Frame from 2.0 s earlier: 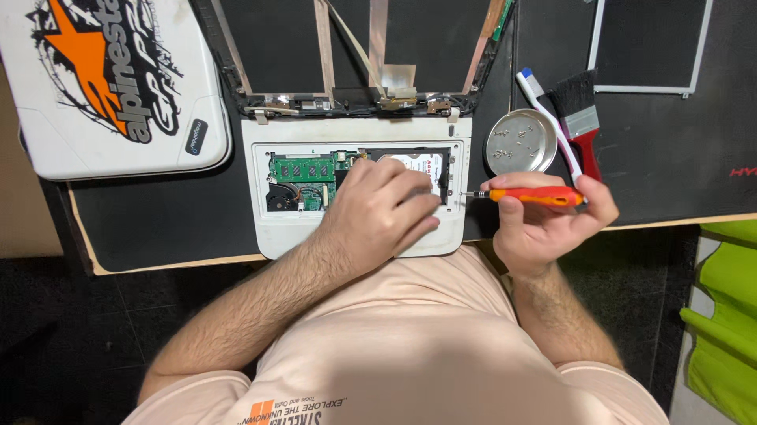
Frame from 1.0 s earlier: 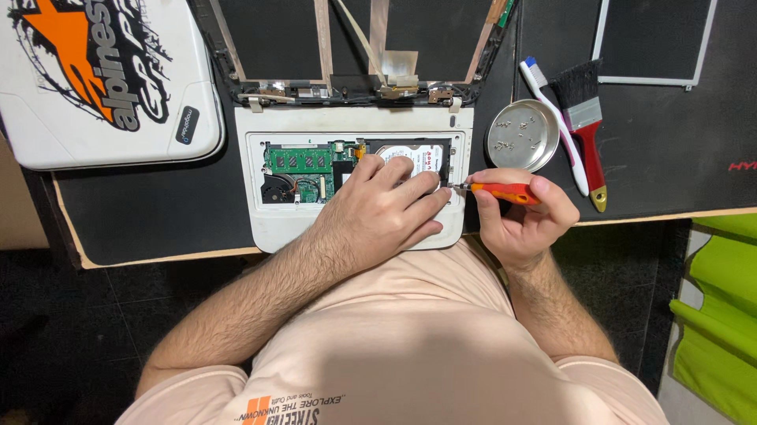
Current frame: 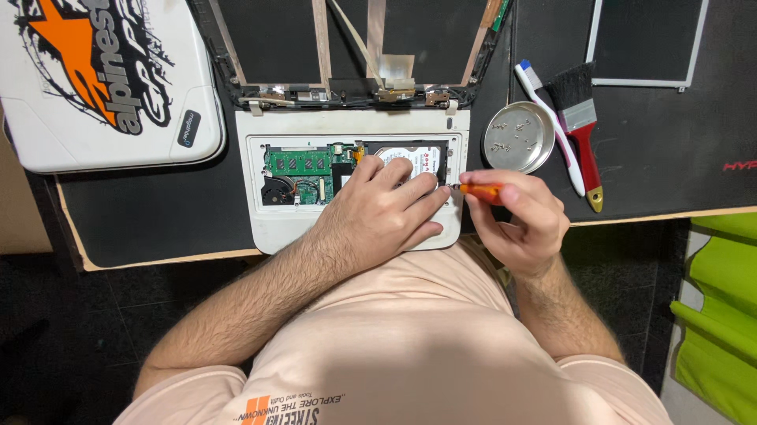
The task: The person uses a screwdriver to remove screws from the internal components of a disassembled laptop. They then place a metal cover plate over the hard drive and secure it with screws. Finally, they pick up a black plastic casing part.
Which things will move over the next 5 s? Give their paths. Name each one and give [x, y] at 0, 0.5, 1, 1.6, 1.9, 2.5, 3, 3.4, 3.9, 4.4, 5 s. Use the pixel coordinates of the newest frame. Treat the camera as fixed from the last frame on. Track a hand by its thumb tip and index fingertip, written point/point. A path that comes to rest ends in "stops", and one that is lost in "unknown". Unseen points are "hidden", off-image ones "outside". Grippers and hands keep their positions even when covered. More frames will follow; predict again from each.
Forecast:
left hand: [448, 227]/[441, 191] [449, 226]/[441, 193] [448, 228]/[439, 193] [446, 228]/[440, 193] [447, 229]/[439, 194] [447, 228]/[441, 192] [444, 222]/[434, 195] [487, 196]/[465, 178] [475, 200]/[472, 188] [464, 192]/[467, 195] [463, 196]/[477, 189]
right hand: [464, 193]/[501, 188] [463, 191]/[496, 186] [457, 184]/[488, 172] [459, 188]/[487, 189] [458, 188]/[483, 190] [460, 194]/[484, 200] [459, 192]/[485, 183] [468, 194]/[499, 195] [466, 205]/[491, 202] [465, 201]/[480, 189] [469, 212]/[481, 194]

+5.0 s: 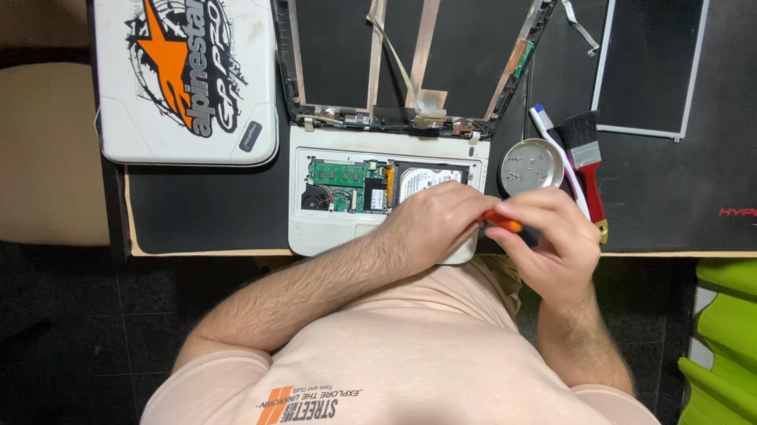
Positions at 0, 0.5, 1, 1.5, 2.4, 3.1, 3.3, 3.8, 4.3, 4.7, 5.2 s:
orange-red screwdriver: [499, 220] [486, 236] [487, 236] [495, 249] [586, 184] [533, 193] [534, 194] [544, 193] [535, 198] [532, 198] [522, 180]
left hand: [483, 211]/[495, 206] [457, 236]/[458, 227] [458, 236]/[461, 228] [466, 245]/[467, 236] [450, 207]/[428, 211] [468, 185]/[471, 175] [462, 178]/[468, 174] [467, 183]/[467, 178] [470, 186]/[469, 181] [467, 187]/[466, 184] [467, 200]/[456, 186]
right hand: [489, 224]/[500, 208] [507, 251]/[521, 221] [506, 252]/[519, 232] [470, 258]/[476, 240] [571, 174]/[604, 173] [528, 192]/[561, 186] [530, 196]/[567, 184] [531, 192]/[577, 190] [515, 195]/[561, 191] [510, 196]/[555, 192] [500, 179]/[562, 162]

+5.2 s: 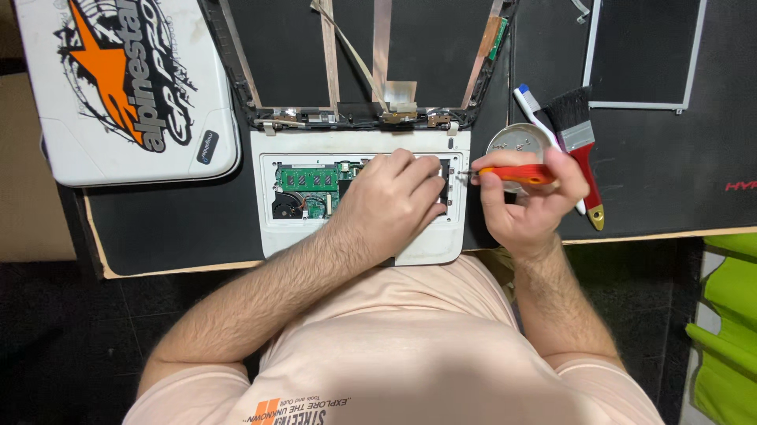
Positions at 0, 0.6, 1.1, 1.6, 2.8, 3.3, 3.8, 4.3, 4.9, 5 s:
orange-red screwdriver: [509, 174] [493, 175] [492, 174] [490, 174] [459, 169] stops
left hand: [451, 197]/[439, 182] [451, 201]/[444, 177] [451, 199]/[443, 180] [450, 201]/[449, 174] [444, 202]/[451, 171] [444, 203]/[444, 179] stops
right hand: [485, 172]/[550, 153] [476, 174]/[518, 155] [475, 174]/[516, 155] [473, 173]/[508, 158] [467, 171]/[490, 173] [495, 163]/[489, 172] [465, 178]/[487, 172] [489, 175]/[488, 178] [496, 171]/[492, 177] [472, 175]/[494, 179]

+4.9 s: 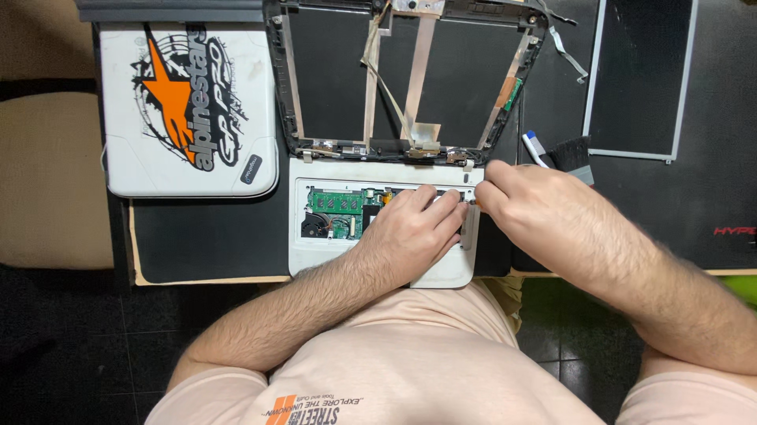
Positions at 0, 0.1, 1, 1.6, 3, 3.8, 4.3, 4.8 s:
orange-red screwdriver: [475, 202] [476, 203] [478, 201] [470, 232] [485, 242] [502, 235] [492, 223] [491, 205]
left hand: [459, 229]/[461, 207] [459, 227]/[462, 206] [431, 230]/[433, 194] [288, 222]/[284, 207] [295, 223]/[289, 204] [291, 222]/[285, 190] [292, 228]/[285, 194] [297, 177]/[257, 133]
right hand: [507, 205]/[503, 209] [485, 207]/[505, 211] [484, 197]/[503, 197] [486, 238]/[478, 221] [498, 239]/[504, 225] [499, 229]/[502, 227] [498, 249]/[492, 237] [488, 217]/[510, 188]

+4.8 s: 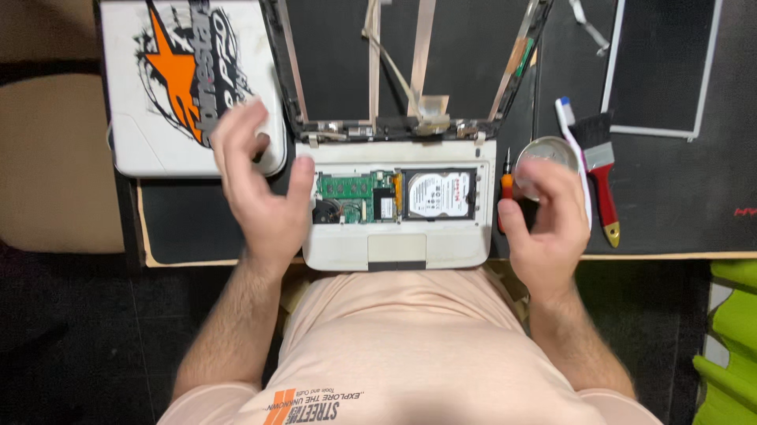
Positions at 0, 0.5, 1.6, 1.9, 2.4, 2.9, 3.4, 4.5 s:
disassembled white laptop: [397, 146] [398, 159] [400, 176] [400, 176] [399, 177] [400, 166] [399, 148] [407, 147]
metal cover plate with cutout: hidden [400, 2] [423, 10] outside [600, 117] [637, 122] [641, 122] [433, 215]
left hand: [305, 154]/[264, 108] [231, 104]/[291, 109] [342, 100]/[339, 78] [273, 90]/[320, 97] [273, 148]/[305, 128] [266, 120]/[294, 127] [277, 41]/[291, 110] [341, 211]/[341, 189]
right hand: [501, 196]/[525, 166] [579, 140]/[516, 103] [514, 32]/[508, 26] [604, 103]/[620, 74] [541, 224]/[535, 189] [545, 227]/[545, 195] [543, 229]/[524, 208] [512, 258]/[527, 271]

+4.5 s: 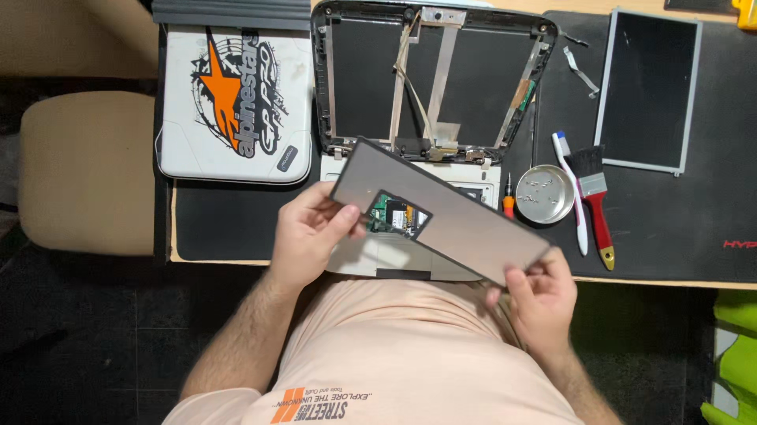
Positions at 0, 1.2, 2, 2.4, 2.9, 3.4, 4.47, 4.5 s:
orange-red screwdriver: [509, 202] [509, 202] [509, 202] [509, 202] [509, 202] [509, 202] [607, 231] [611, 228]
metal cover plate with cutout: [440, 217] [409, 208] [409, 204] stops
left hand: [357, 211]/[358, 192] [436, 238]/[448, 197] [445, 231]/[451, 198] [438, 219]/[452, 195] [391, 217]/[394, 199] [446, 237]/[459, 212] [466, 219]/[481, 208] [466, 219]/[480, 208]
right hand: [512, 269]/[526, 282] [489, 238]/[490, 230] [478, 238]/[476, 224] [479, 236]/[475, 227] [477, 233]/[475, 228] [481, 235]/[478, 227] [599, 249]/[609, 245] [592, 241]/[615, 243]

